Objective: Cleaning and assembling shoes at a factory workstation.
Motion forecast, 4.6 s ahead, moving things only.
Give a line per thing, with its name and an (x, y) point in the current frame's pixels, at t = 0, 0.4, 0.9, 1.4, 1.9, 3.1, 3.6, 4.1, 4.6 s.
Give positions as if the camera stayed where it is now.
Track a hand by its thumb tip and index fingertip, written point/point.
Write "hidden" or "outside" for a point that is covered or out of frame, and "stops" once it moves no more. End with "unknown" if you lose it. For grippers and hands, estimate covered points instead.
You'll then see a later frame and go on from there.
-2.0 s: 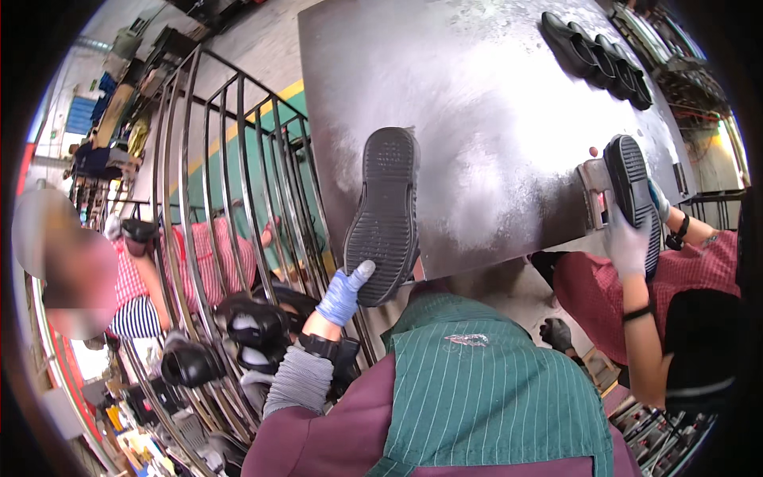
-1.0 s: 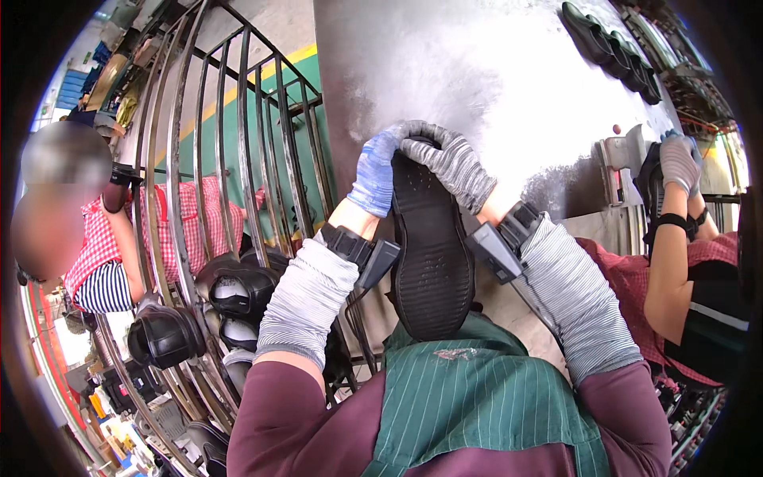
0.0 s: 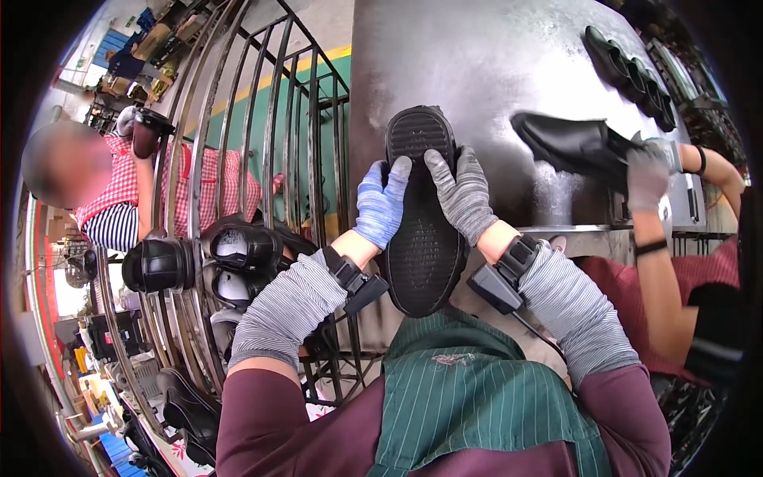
wooden stick: hidden hidden hidden hidden hidden (510, 21) (426, 79) (432, 99) hidden
left hand: (408, 160)/(398, 169) (405, 171)/(403, 178) (410, 166)/(409, 174) (350, 252)/(354, 253) (405, 224)/(410, 236) (389, 89)/(396, 86) (434, 129)/(439, 126) (437, 126)/(443, 129) (462, 92)/(465, 89)
right hand: (429, 154)/(450, 151) (434, 166)/(453, 162) (435, 160)/(451, 162) (543, 276)/(546, 258) (581, 325)/(586, 313) outside/(476, 6) (433, 35)/(414, 64) (438, 45)/(416, 66) (426, 115)/(427, 115)

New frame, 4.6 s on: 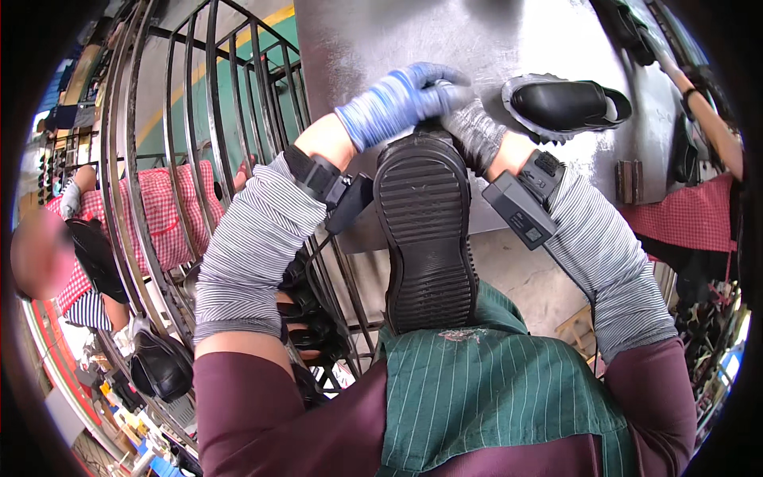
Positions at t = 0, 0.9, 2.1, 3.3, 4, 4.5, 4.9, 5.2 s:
left hand: (466, 92)/(462, 75) (458, 109)/(449, 81) (450, 141)/(444, 95) (449, 142)/(444, 137) (445, 141)/(431, 138) (448, 143)/(435, 139) (428, 144)/(417, 139) (425, 146)/(414, 140)
right hand: (408, 108)/(408, 103) (411, 101)/(403, 95) (399, 114)/(401, 104) (467, 64)/(454, 74) (462, 76)/(452, 91) (442, 85)/(430, 96) (402, 78)/(394, 92) (373, 88)/(372, 97)

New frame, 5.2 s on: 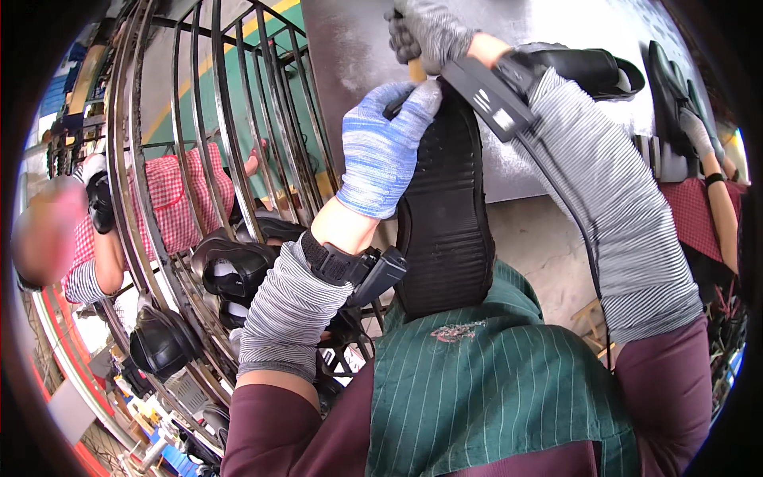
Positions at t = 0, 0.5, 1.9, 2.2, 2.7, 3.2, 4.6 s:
black slip-on shoe: (444, 203) (441, 211) (432, 190) (429, 204) (425, 193) (424, 208) (412, 218)
left hand: (424, 96)/(414, 96) (437, 88)/(425, 88) (431, 17)/(437, 13) (418, 46)/(421, 43) (432, 23)/(448, 9) (433, 56)/(438, 49) (456, 85)/(453, 68)
right hand: (371, 53)/(372, 64) (369, 32)/(366, 53) (414, 27)/(403, 16) (408, 55)/(402, 44) (410, 55)/(403, 41) (413, 55)/(405, 52) (426, 75)/(418, 69)

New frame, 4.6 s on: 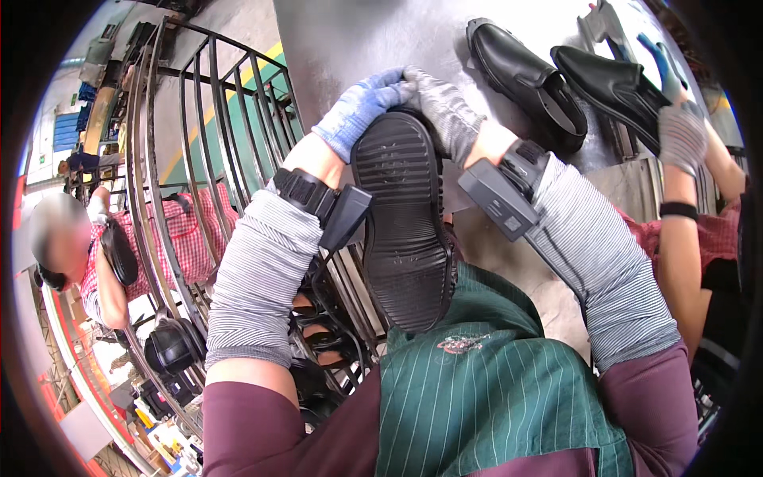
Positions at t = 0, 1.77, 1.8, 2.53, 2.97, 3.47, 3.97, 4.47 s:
black slip-on shoe: (403, 221) (526, 328) (531, 318) (489, 109) stops
wooden stick: hidden (625, 412) (619, 420) (565, 391) (404, 278) (392, 231) hidden hidden
silver metal shoe last: hidden (415, 225) (415, 225) (415, 225) (415, 225) (415, 225) (415, 225) (411, 210)
left hand: (411, 85)/(416, 74) (537, 371)/(536, 354) (543, 365)/(544, 346) (525, 380)/(529, 365) (408, 305)/(413, 307) (400, 233)/(408, 236) (386, 235)/(395, 219) (425, 255)/(419, 225)

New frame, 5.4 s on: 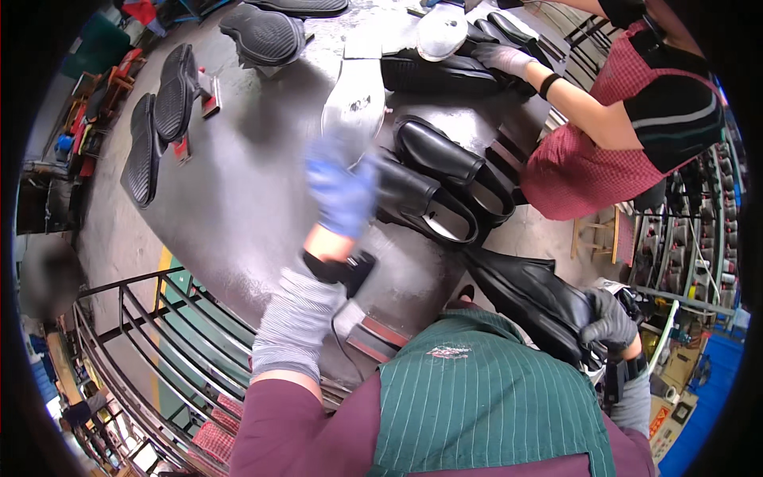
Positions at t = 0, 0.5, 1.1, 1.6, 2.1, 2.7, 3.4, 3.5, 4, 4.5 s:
black slip-on shoe: (536, 304) (436, 228) (385, 288) (411, 451) (139, 373) (176, 429) (193, 476) outside stops
black slip-on shoe: (420, 200) (357, 254) (349, 308) (425, 390) (157, 440) (214, 457) outside outside stops
pair of black slip-on shoes: (451, 129) (451, 129) (441, 147) (443, 137) (445, 144) (458, 153) (459, 168) (445, 178) (303, 326) (91, 357)
left hand: (386, 162)/(363, 143) (418, 319)/(406, 303) (400, 322)/(387, 304) (404, 434)/(379, 384) (177, 406)/(167, 399) (193, 453)/(193, 455) outside outside/(222, 474) (348, 314)/(367, 288) (121, 347)/(113, 349)
right hand: (585, 343)/(566, 298) (489, 289)/(475, 250) (467, 126)/(463, 93) (481, 146)/(466, 131) (477, 183)/(472, 145) (493, 170)/(478, 159) (494, 203)/(472, 188) (462, 196)/(439, 184) (376, 297)/(371, 287) (331, 331)/(276, 364)

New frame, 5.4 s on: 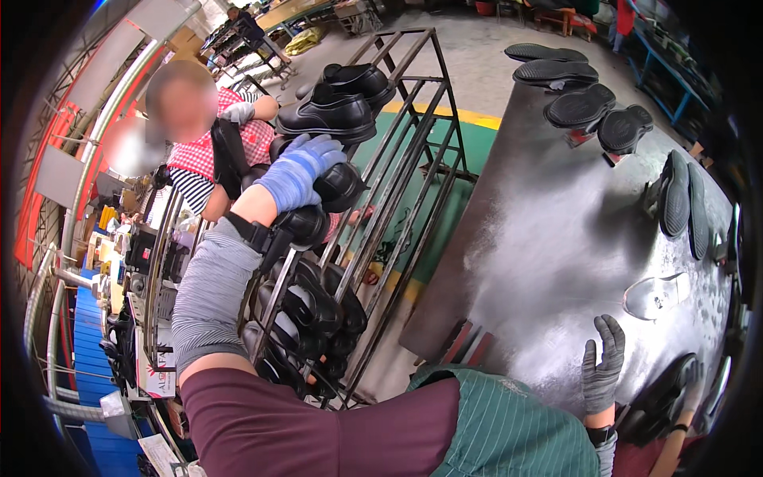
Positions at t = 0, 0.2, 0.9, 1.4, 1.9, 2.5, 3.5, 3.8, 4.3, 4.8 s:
black shoe on metal last: (675, 194) (675, 194) (675, 194) (677, 200) (627, 234) (490, 325) (456, 408) (455, 389) (459, 399) (437, 435)
black shoe on metal last: (697, 212) (697, 212) (697, 212) (699, 216) (678, 245) (600, 322) (599, 330) stops
left hand: (316, 194)/(342, 153) (313, 191)/(321, 173) (622, 238)/(620, 228) (670, 216)/(664, 222) (586, 246)/(584, 249) (443, 364)/(453, 350) (482, 337)/(499, 322) (469, 351)/(462, 329) (464, 361)/(465, 347) (448, 411)/(455, 393)
right hand: (595, 344)/(601, 321) (592, 350)/(597, 328) (621, 297)/(619, 294) (697, 251)/(706, 247) (653, 269)/(652, 277) (586, 357)/(574, 354) (477, 349)/(491, 328) (482, 347)/(509, 338) (481, 369)/(499, 355) (454, 414)/(469, 395)

